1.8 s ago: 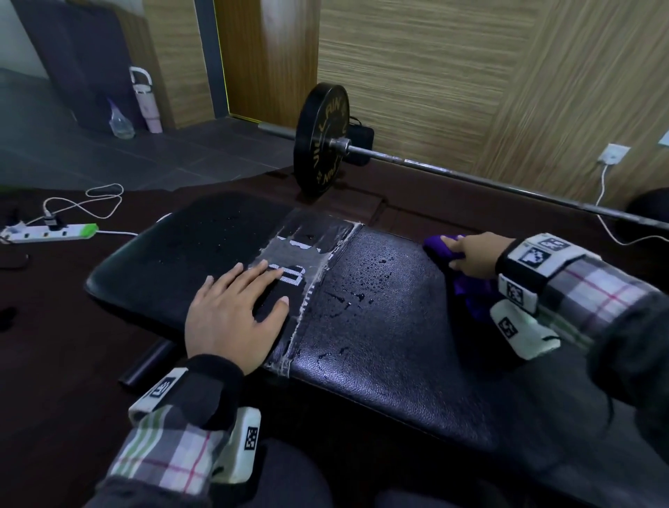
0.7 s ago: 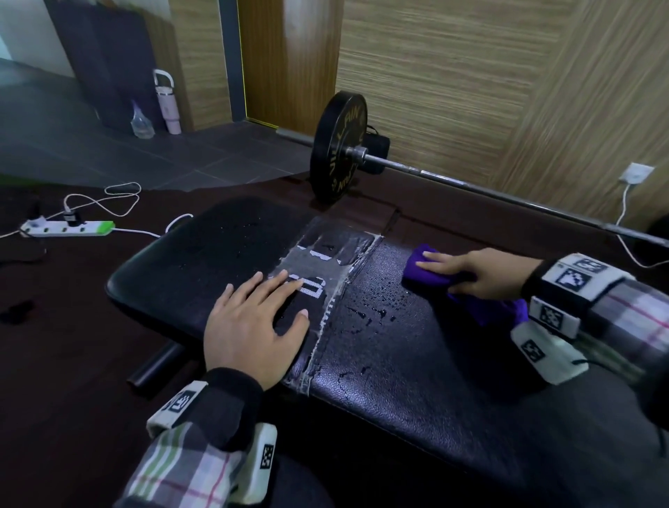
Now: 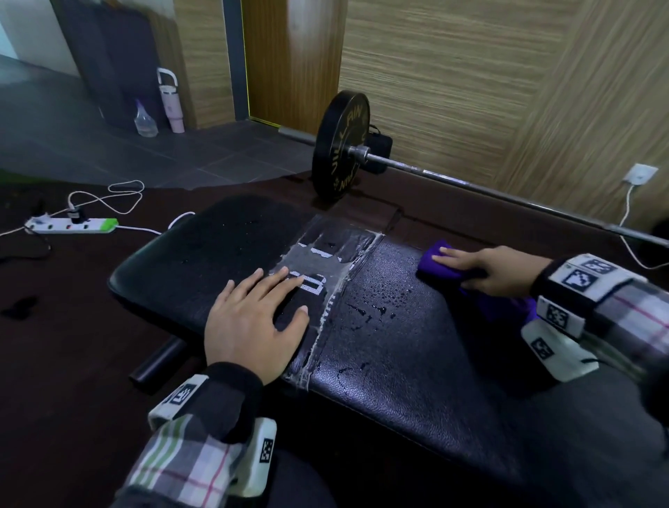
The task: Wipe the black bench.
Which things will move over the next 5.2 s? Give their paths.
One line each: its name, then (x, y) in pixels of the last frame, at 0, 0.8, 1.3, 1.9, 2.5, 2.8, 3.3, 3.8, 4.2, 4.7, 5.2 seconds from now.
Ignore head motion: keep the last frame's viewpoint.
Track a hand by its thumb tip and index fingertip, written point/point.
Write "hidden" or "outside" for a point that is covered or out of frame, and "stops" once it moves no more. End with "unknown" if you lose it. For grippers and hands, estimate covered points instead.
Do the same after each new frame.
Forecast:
purple cleaning cloth: (466, 285) (453, 285) (476, 302) (482, 331) (464, 351) (411, 327) (425, 324) (450, 351) (423, 421) (362, 373) (389, 373)
left hand: (301, 307)/(300, 281) (302, 307)/(301, 281) (301, 308)/(300, 280) (302, 308)/(301, 280) (301, 308)/(300, 280) (302, 309)/(299, 282) (303, 309)/(300, 281) (303, 309)/(300, 282) (273, 299)/(278, 273) (261, 297)/(270, 266) (261, 297)/(269, 266)
right hand: (460, 284)/(427, 250) (451, 287)/(416, 254) (475, 301)/(434, 268) (475, 330)/(432, 292) (469, 343)/(409, 313) (417, 327)/(370, 292) (429, 322)/(383, 289) (454, 353)/(408, 313) (416, 410)/(414, 366) (332, 382)/(335, 339) (374, 363)/(375, 330)

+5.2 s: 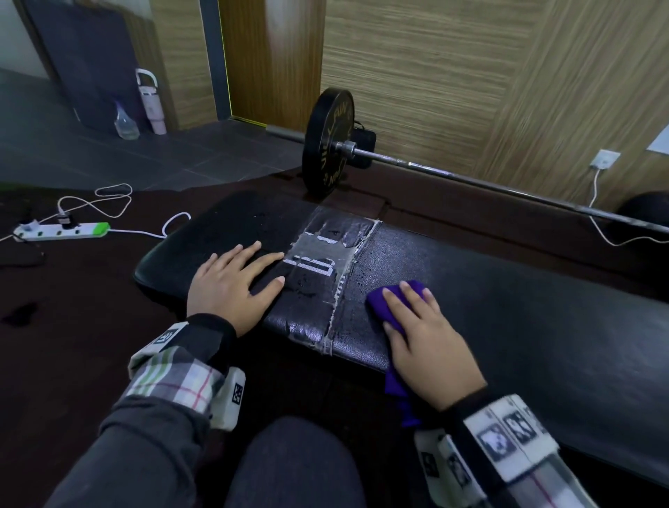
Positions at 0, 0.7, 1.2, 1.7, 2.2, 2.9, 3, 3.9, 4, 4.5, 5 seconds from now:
purple cleaning cloth: (399, 337) (394, 335) (414, 345) (361, 333) (408, 329) (395, 321) (377, 318) (362, 266) (373, 253) (379, 269) (412, 272)
right hand: (387, 328)/(383, 303) (383, 325)/(380, 306) (407, 346)/(380, 310) (349, 325)/(314, 292) (390, 318)/(357, 282) (378, 311)/(344, 279) (361, 307)/(327, 276) (354, 258)/(329, 233) (365, 246)/(344, 219) (370, 259)/(348, 233) (400, 260)/(380, 232)

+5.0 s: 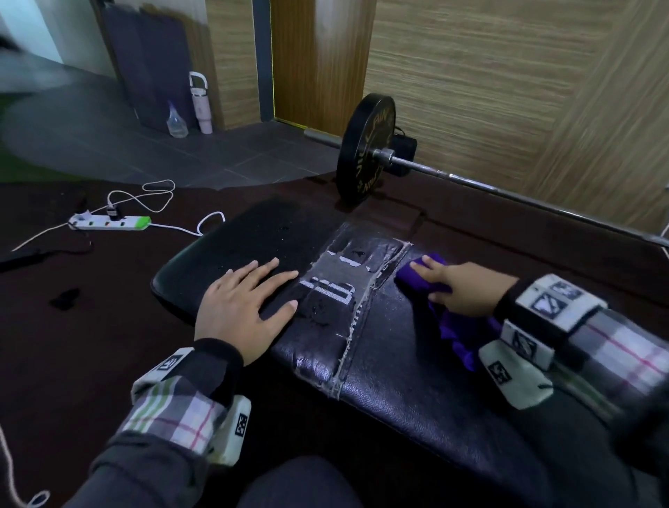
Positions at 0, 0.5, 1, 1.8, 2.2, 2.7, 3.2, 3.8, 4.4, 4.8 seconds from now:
purple cleaning cloth: (441, 307) (419, 282) (425, 299) (400, 266) (375, 260) (372, 245) (380, 252) (382, 255) (374, 256) (379, 272)
left hand: (293, 303)/(296, 275) (295, 290)/(292, 270) (296, 297)/(289, 267) (247, 254)/(233, 243) (245, 255)/(233, 240) stops
right hand: (428, 292)/(409, 257) (410, 270)/(405, 239) (417, 297)/(408, 260) (398, 263)/(387, 235) (390, 283)/(342, 247) (377, 254)/(350, 220) (381, 259)/(358, 221) (383, 266)/(359, 228) (382, 267)/(351, 233) (396, 295)/(345, 255)

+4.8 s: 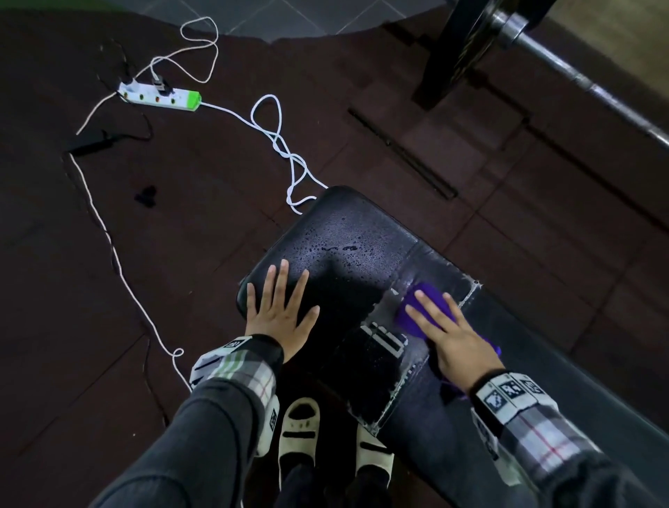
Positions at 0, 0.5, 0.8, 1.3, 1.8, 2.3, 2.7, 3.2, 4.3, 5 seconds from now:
purple cleaning cloth: (436, 327) (428, 337) (417, 313) (429, 356) (420, 363) (408, 376) (384, 349) (400, 363) (380, 393) (355, 376)
left hand: (315, 306)/(304, 267) (315, 306)/(303, 268) (315, 307)/(303, 268) (311, 311)/(291, 267) (311, 312)/(292, 266) (309, 313)/(292, 268) (308, 314)/(292, 269) (306, 315)/(293, 270) (374, 389)/(347, 351) (363, 366)/(316, 337)
right hand: (444, 348)/(407, 303) (432, 360)/(393, 318) (411, 328)/(389, 290) (436, 381)/(400, 341) (423, 390)/(389, 352) (403, 400)/(375, 365) (372, 363)/(350, 328) (390, 373)/(370, 343) (426, 361)/(427, 333) (435, 349)/(456, 313)

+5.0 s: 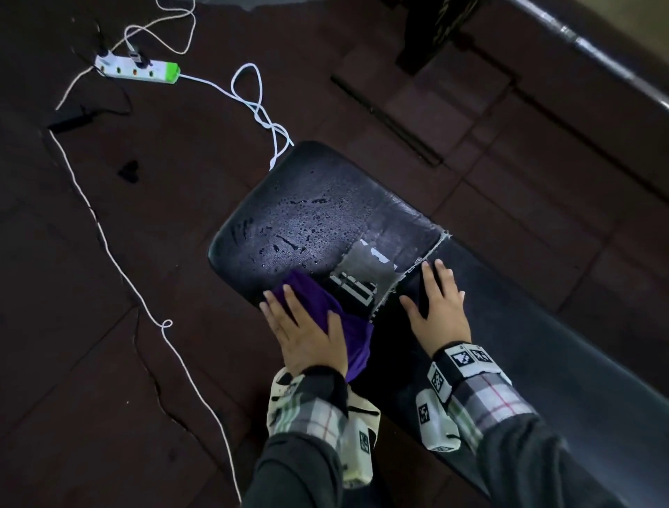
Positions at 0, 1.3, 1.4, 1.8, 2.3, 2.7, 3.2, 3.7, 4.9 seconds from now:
purple cleaning cloth: (324, 323) (304, 321) (294, 312) (331, 310) (317, 284) (353, 279) (343, 251) (321, 272) (367, 237)
left hand: (331, 311)/(287, 288) (309, 311)/(290, 282) (298, 298)/(275, 269) (341, 303)/(334, 271) (327, 270)/(319, 242) (361, 274)/(361, 246) (355, 245)/(353, 217) (332, 263)/(328, 235) (375, 232)/(381, 208)
right hand: (405, 297)/(426, 262) (404, 297)/(426, 262) (405, 297)/(425, 262) (405, 298)/(426, 263) (417, 282)/(446, 254) (417, 282)/(445, 256) (417, 281)/(445, 255) (436, 250)/(460, 233) (436, 249)/(455, 236)

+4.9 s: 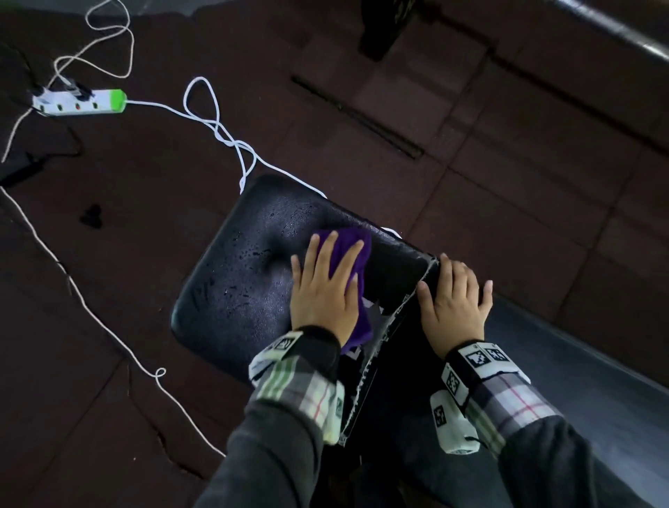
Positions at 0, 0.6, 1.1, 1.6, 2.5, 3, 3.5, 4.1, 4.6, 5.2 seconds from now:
purple cleaning cloth: (345, 281) (355, 263) (354, 245) (326, 286) (326, 266) (297, 317) (282, 280) (291, 290) (299, 331) (260, 362)
left hand: (352, 276)/(356, 244) (364, 261)/(367, 229) (363, 235)/(367, 211) (340, 280)/(333, 246) (340, 259)/(336, 227) (311, 309)/(296, 276) (286, 270)/(273, 239) (297, 279)/(288, 247) (318, 326)/(310, 289) (276, 356)/(259, 325)

